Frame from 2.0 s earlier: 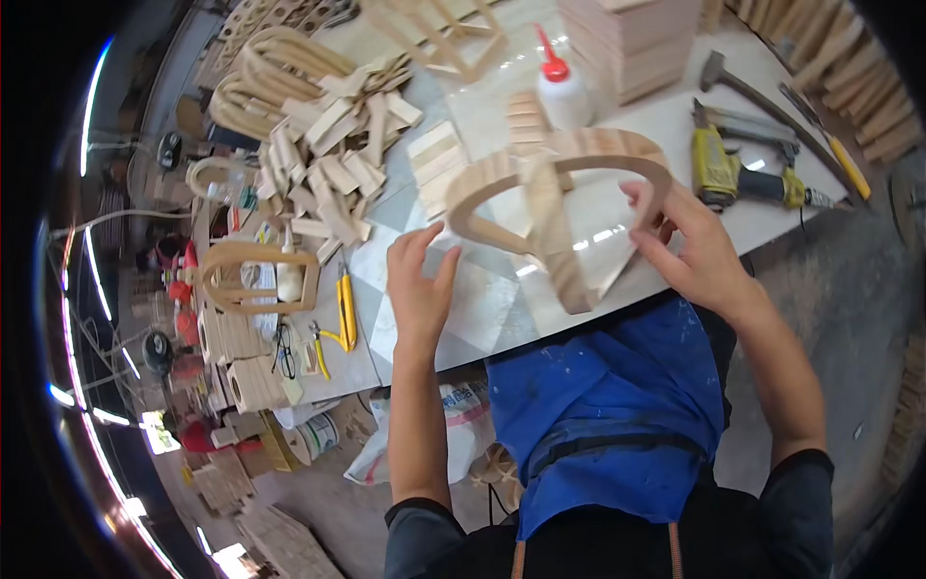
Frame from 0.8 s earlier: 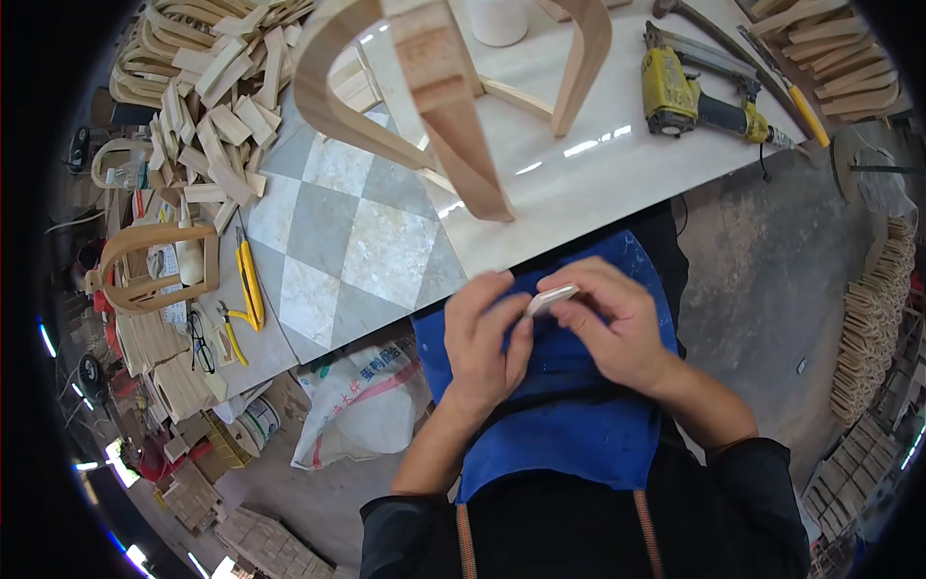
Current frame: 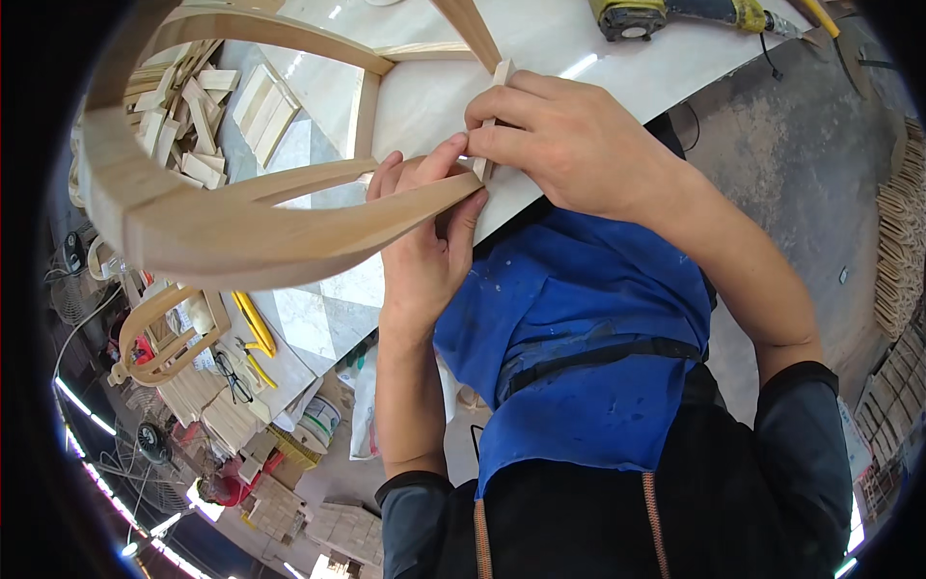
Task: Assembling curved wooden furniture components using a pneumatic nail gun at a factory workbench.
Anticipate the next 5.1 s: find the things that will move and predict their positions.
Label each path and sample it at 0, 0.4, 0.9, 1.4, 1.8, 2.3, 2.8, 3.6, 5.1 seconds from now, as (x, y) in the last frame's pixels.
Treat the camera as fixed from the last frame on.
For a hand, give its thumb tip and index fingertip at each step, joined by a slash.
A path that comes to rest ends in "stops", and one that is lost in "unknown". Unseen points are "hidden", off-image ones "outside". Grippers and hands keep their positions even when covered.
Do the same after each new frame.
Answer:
curved wooden cage frame: (282, 145) (274, 167) (276, 175) (275, 167) (270, 154) (282, 138) (271, 140) (267, 160) (284, 154)
yellow pneumatic nail gun: (651, 14) (651, 14) (651, 14) (651, 14) (634, 15) (691, 56) (626, 178) (609, 175) (647, 120)
left hand: (480, 194)/(470, 147) (481, 196)/(471, 167) (481, 195)/(472, 166) (477, 197)/(473, 170) (473, 194)/(468, 164) (483, 197)/(470, 164) (484, 196)/(472, 161) (485, 196)/(474, 167) (432, 135)/(433, 80)
right hand: (506, 148)/(484, 142) (498, 161)/(462, 146) (494, 164)/(447, 140) (502, 166)/(453, 147) (745, 59)/(727, 8) (733, 120)/(714, 58) (607, 211)/(577, 218) (595, 205)/(572, 219) (662, 121)/(640, 88)

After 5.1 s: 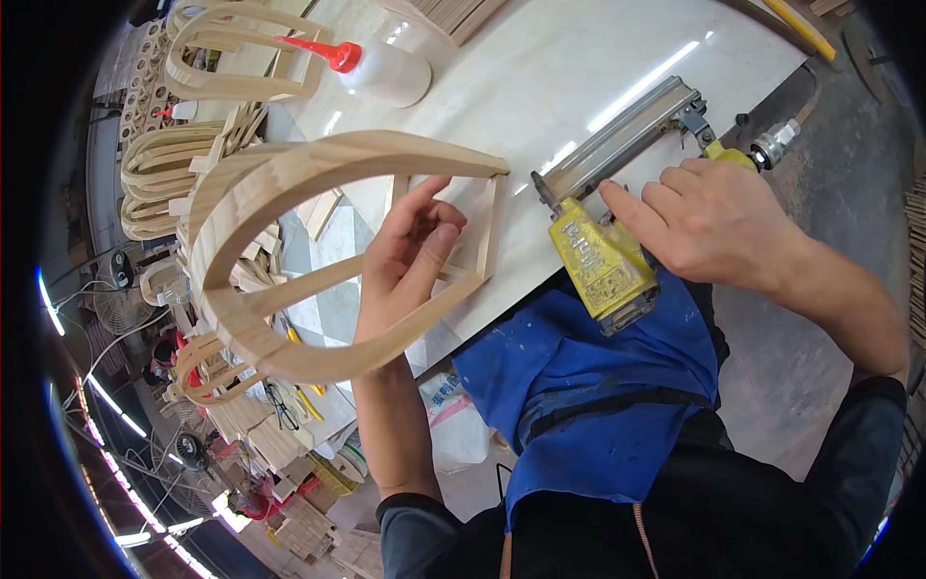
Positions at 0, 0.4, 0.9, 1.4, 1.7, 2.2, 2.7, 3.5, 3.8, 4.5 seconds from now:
curved wooden cage frame: (333, 246) (341, 241) (348, 229) (351, 228) (354, 228) (356, 226) (352, 231) (349, 230) (349, 236) (345, 242)
yellow pneumatic nail gun: (619, 217) (610, 219) (602, 211) (595, 217) (594, 217) (595, 218) (595, 220) (597, 219) (597, 221) (595, 61)
left hand: (450, 231)/(448, 182) (483, 204)/(487, 169) (472, 195)/(478, 168) unknown
right hand: (647, 204)/(624, 175) (636, 207)/(614, 184) (619, 206)/(599, 183) (617, 202)/(594, 185) (613, 200)/(592, 183) (617, 198)/(596, 181) (616, 196)/(602, 180) (613, 199)/(601, 186) (611, 200)/(607, 189) (628, 84)/(601, 38)

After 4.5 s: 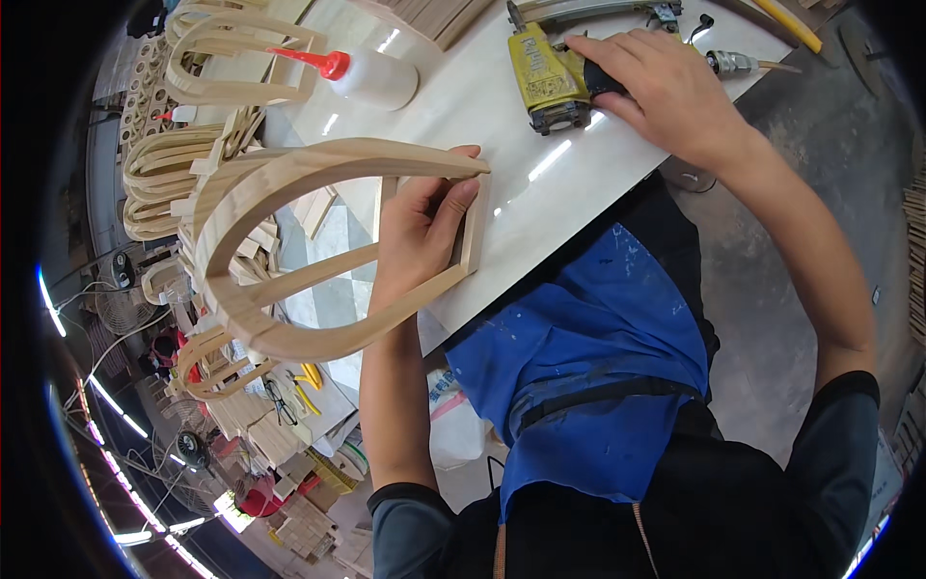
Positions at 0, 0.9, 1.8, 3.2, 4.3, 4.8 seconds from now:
yellow pneumatic nail gun: (572, 61) (607, 70) (656, 198) (619, 214) (675, 136) (681, 137)
left hand: (470, 186)/(474, 159) (433, 312)/(426, 285) (616, 247)/(662, 283) (593, 300)/(616, 296) (500, 363)/(505, 360) (303, 396)/(306, 398)
right hand: (605, 82)/(575, 38) (631, 122)/(637, 78) (716, 179)/(668, 210) (670, 197)/(633, 235) (707, 132)/(681, 134) (710, 131)/(683, 130)

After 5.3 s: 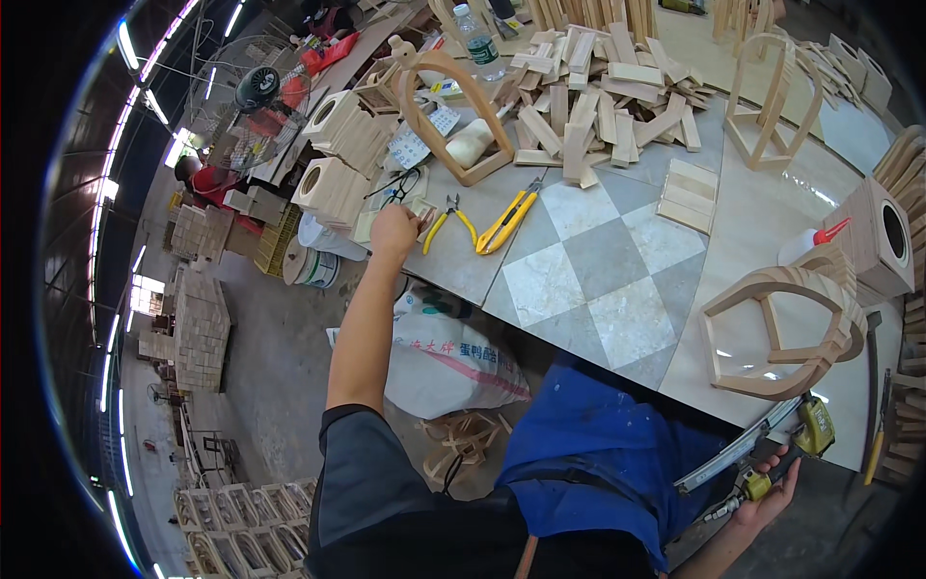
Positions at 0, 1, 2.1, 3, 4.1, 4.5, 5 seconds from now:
yellow pneumatic nail gun: (786, 446) (788, 450) (779, 435) stops
copper-colored nail strip: (425, 217) (556, 301) (744, 450) (795, 417) (803, 410) (806, 407) (807, 401)
left hand: (414, 222)/(410, 227) (545, 305)/(545, 284) (715, 444)/(711, 449) (763, 417)/(758, 420) (770, 399)/(760, 396) (763, 403)/(751, 396) (760, 430)/(780, 391)
right hand: (796, 460)/(789, 445) (800, 461)/(792, 447) (788, 461)/(779, 444) (780, 461)/(771, 443) stops

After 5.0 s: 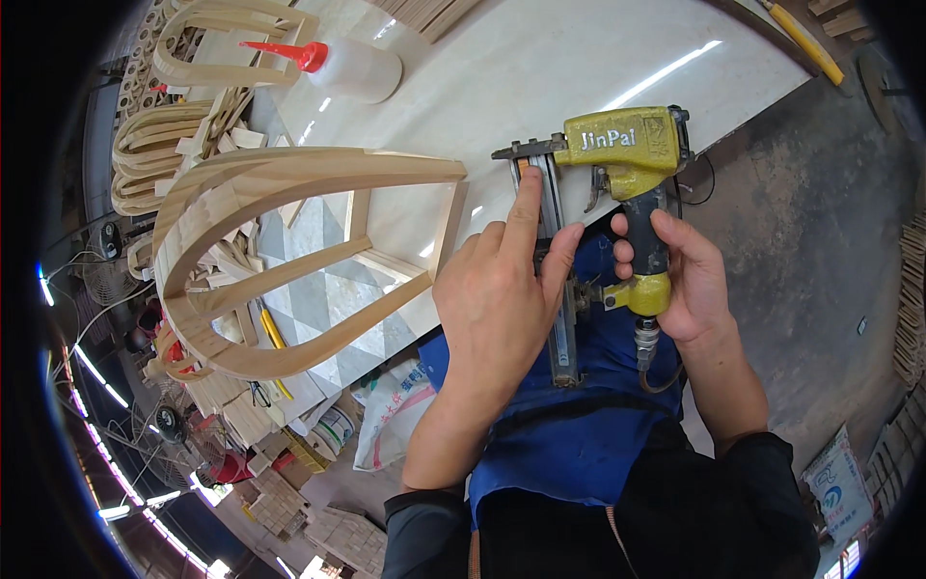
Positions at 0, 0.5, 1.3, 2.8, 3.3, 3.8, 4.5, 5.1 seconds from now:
curved wooden cage frame: (301, 253) (301, 253) (301, 253) (287, 233) (295, 244) (293, 254) (308, 236) (312, 231)
yellow pneumatic nail gun: (608, 191) (609, 193) (628, 196) (768, 207) (607, 204) (590, 197) (576, 232) (566, 230)
copper-colored nail strip: (524, 169) (536, 174) (552, 181) hidden hidden hidden hidden hidden
left hand: (566, 234)/(524, 177) (591, 243)/(519, 173) (575, 391)/(580, 355) (391, 264)/(381, 220) (432, 220)/(435, 170) (455, 200)/(460, 171) (450, 204)/(454, 173) (449, 206)/(455, 175)
right hand: (654, 217)/(623, 204) (655, 217)/(624, 204) (671, 196)/(633, 205) (721, 257)/(745, 141) (647, 202)/(615, 160) (618, 202)/(595, 165) (588, 229)/(564, 203) (583, 226)/(562, 204)

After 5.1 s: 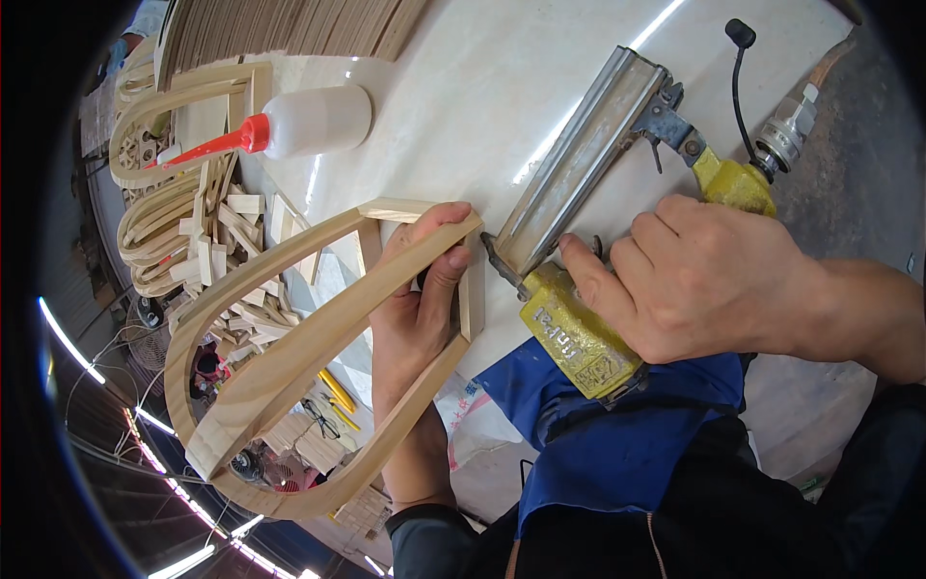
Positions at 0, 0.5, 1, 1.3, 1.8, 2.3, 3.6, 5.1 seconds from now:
curved wooden cage frame: (318, 355) (319, 357) (320, 359) (320, 360) (321, 359) (325, 361) (343, 220) (318, 289)
short wooden slat: (472, 287) (476, 285) (478, 286) (480, 287) (480, 287) (483, 285) (503, 201) (498, 207)
yellow pneumatic nail gun: (600, 261) (609, 266) (611, 263) (612, 262) (613, 260) (619, 262) (664, 291) (598, 188)

